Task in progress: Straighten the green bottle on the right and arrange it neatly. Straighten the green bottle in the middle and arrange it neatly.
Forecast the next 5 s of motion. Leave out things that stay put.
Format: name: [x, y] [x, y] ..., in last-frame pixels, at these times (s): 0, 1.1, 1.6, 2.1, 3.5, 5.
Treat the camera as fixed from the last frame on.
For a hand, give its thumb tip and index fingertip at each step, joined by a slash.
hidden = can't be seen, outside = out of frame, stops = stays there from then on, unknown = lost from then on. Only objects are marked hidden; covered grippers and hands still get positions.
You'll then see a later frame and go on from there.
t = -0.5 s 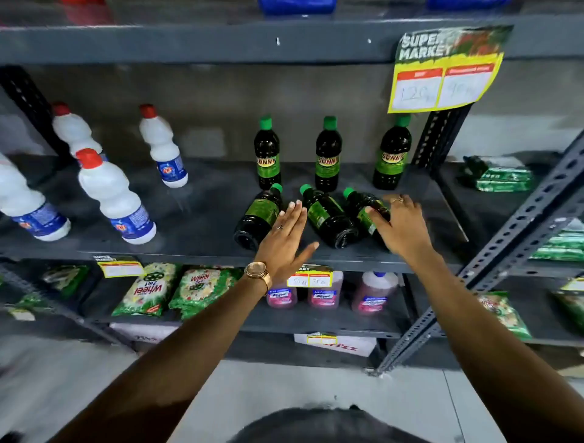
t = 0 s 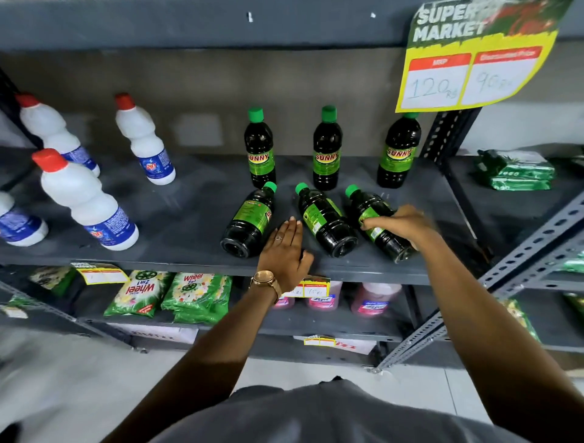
dark bottle with green cap and label: [379, 224] [404, 194] [408, 193] [428, 229] [433, 233] [433, 233]
dark bottle with green cap and label: [326, 221] [326, 221] [326, 221] [326, 221] [317, 217] [326, 188]
left hand: [307, 251]/[296, 226] [306, 249]/[296, 224] [306, 250]/[296, 223] [305, 249]/[296, 224] [216, 212]/[217, 197] [221, 216]/[218, 196]
right hand: [362, 225]/[386, 227] [371, 218]/[412, 200] [380, 219]/[414, 202] [395, 255]/[422, 244] [304, 218]/[339, 206] [301, 210]/[339, 195]

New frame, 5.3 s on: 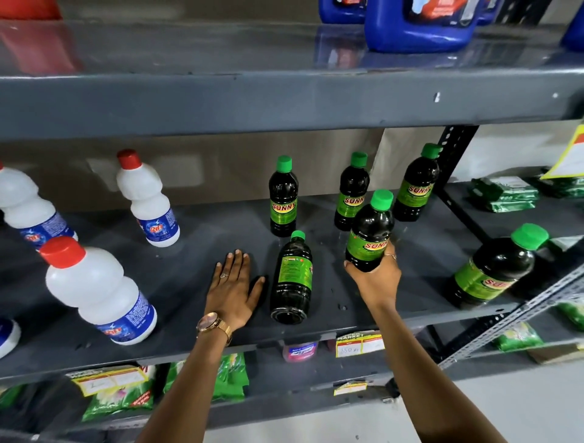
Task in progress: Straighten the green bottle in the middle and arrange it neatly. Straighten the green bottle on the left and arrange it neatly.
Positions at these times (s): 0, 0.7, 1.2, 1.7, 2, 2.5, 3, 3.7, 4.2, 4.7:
dark bottle with green cap and label: [370, 234] [400, 282] stops
dark bottle with green cap and label: [293, 279] [293, 279] [293, 279] [299, 275] [303, 246] [298, 243] [296, 245] [301, 283] [297, 287] [307, 290]
left hand: [259, 279]/[243, 254] [262, 281]/[244, 256] [259, 277]/[245, 255] [257, 282]/[245, 258] [254, 281]/[238, 256] [253, 281]/[238, 255] [254, 281]/[238, 255] [253, 284]/[237, 264] [255, 303]/[241, 284] [415, 356]/[374, 313]
right hand: [345, 263]/[375, 239] [367, 309]/[410, 281] [304, 303]/[322, 301] [285, 270]/[300, 285] [279, 264]/[311, 246] [269, 278]/[304, 245] [278, 285]/[301, 253] [285, 335]/[310, 294] [291, 340]/[309, 293] [470, 319]/[497, 303]

